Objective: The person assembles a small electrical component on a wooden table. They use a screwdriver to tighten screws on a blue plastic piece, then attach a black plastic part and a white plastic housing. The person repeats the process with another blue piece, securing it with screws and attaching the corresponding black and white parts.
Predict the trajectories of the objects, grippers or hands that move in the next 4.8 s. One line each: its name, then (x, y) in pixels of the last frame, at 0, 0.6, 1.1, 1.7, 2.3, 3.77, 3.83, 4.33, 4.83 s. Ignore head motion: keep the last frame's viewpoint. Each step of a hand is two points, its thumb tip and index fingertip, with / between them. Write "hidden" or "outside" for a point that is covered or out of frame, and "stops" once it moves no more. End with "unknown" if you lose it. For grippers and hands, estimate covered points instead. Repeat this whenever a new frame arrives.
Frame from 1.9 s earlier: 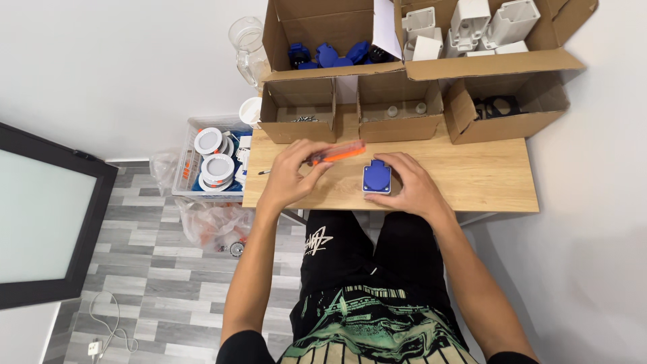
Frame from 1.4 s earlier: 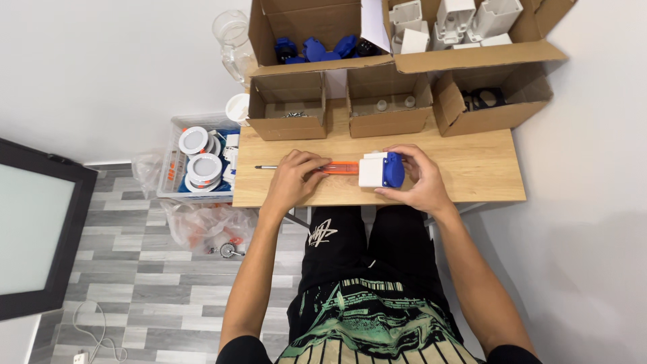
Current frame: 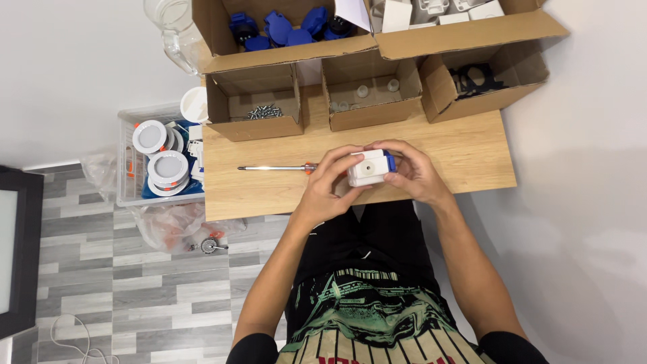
assembled white socket box with blue lid: (371, 167) (373, 162) (372, 161) (369, 165) (372, 170) (189, 186) (190, 182) hidden hidden
left hand: (371, 185)/(363, 153) (366, 184)/(354, 144) (371, 190)/(357, 146) (373, 190)/(362, 163) (389, 185)/(375, 141) (173, 181)/(176, 182) (174, 179)/(178, 179) (135, 107)/(137, 102) (331, 11)/outside
right hand: (384, 174)/(377, 143) (383, 182)/(381, 148) (378, 188)/(378, 159) (382, 186)/(379, 138) (379, 188)/(382, 149) (371, 195)/(364, 150) (371, 194)/(365, 151) (371, 195)/(364, 158) (372, 193)/(364, 166)

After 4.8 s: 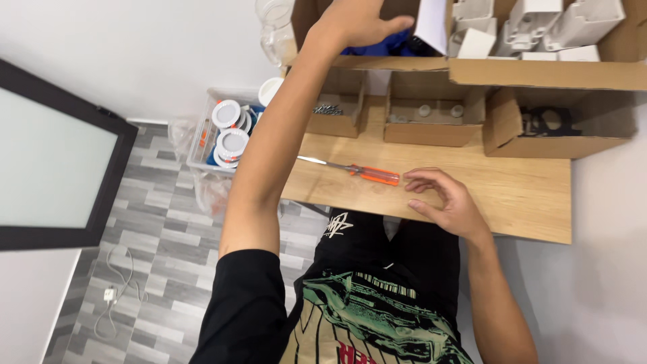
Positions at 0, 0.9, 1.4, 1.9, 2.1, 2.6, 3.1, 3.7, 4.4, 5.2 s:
blue socket piece with black back: hidden hidden hidden (391, 173) (415, 207) (420, 199) stops
black square gasket: hidden hidden hidden hidden hidden hidden hidden hidden (504, 184) (424, 208)
left hand: (412, 28)/outside (389, 50)/(400, 27) unknown
right hand: (409, 203)/(407, 176) (403, 198)/(401, 177) (408, 197)/(408, 175) (453, 176)/(458, 156) (537, 133)/(537, 135) (526, 124)/(531, 113) (536, 130)/(522, 121) (537, 127)/(520, 129) (508, 198)/(534, 188) (428, 228)/(434, 216)

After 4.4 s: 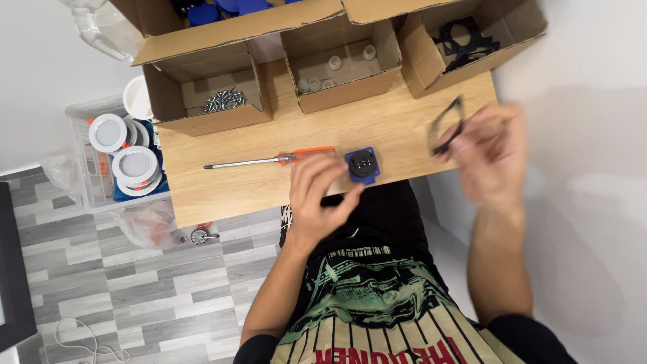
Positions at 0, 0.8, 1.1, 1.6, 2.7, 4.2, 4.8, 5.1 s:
black square gasket: (446, 126) (373, 181) (372, 168) (366, 160) (365, 161) (367, 172) stops
left hand: (362, 183)/(348, 168) (357, 182)/(365, 189) (356, 173)/(363, 173) (359, 172)/(363, 167) (360, 175)/(361, 169) (373, 187)/(353, 170) (371, 187)/(350, 159) (361, 178)/(356, 158)
right hand: (454, 141)/(476, 123) (384, 198)/(386, 184) (385, 169)/(383, 168) (384, 163)/(381, 162) (378, 160)/(377, 157) (387, 155)/(377, 145) (375, 160)/(371, 152) (378, 163)/(377, 154)

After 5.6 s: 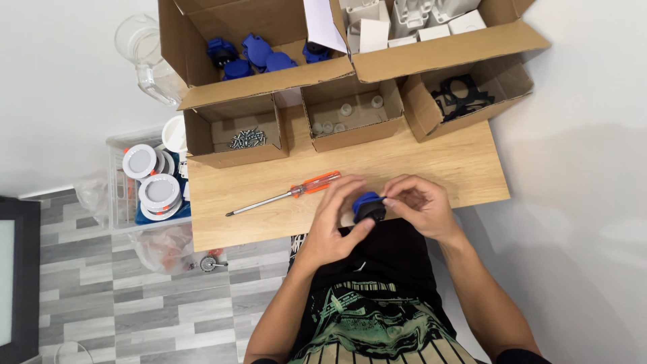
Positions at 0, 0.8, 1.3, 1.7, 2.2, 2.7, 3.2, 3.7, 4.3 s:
blue socket piece with black back: (369, 207) (348, 200) (347, 200) (349, 201) (343, 195) (340, 198) (340, 194) (377, 193) (380, 193)
black square gasket: (370, 210) (349, 203) (348, 202) (350, 203) (344, 197) (341, 200) (342, 196) hidden hidden
white plastic housing: (373, 35) (371, 32) (453, 18) (448, 164) (379, 192) (386, 188) (380, 194) (383, 197) (384, 200)
left hand: (375, 221)/(367, 184) (358, 214)/(356, 183) (360, 214)/(355, 180) (360, 216)/(357, 179) (354, 209)/(349, 174) (330, 205)/(345, 175) (330, 204)/(336, 166) (389, 213)/(386, 177) (392, 215)/(392, 178)
right hand: (383, 202)/(383, 194) (358, 27)/(379, 9) (480, 18)/outside (457, 184)/(459, 126) (387, 213)/(389, 172) (377, 208)/(381, 169) (374, 216)/(376, 171) stops

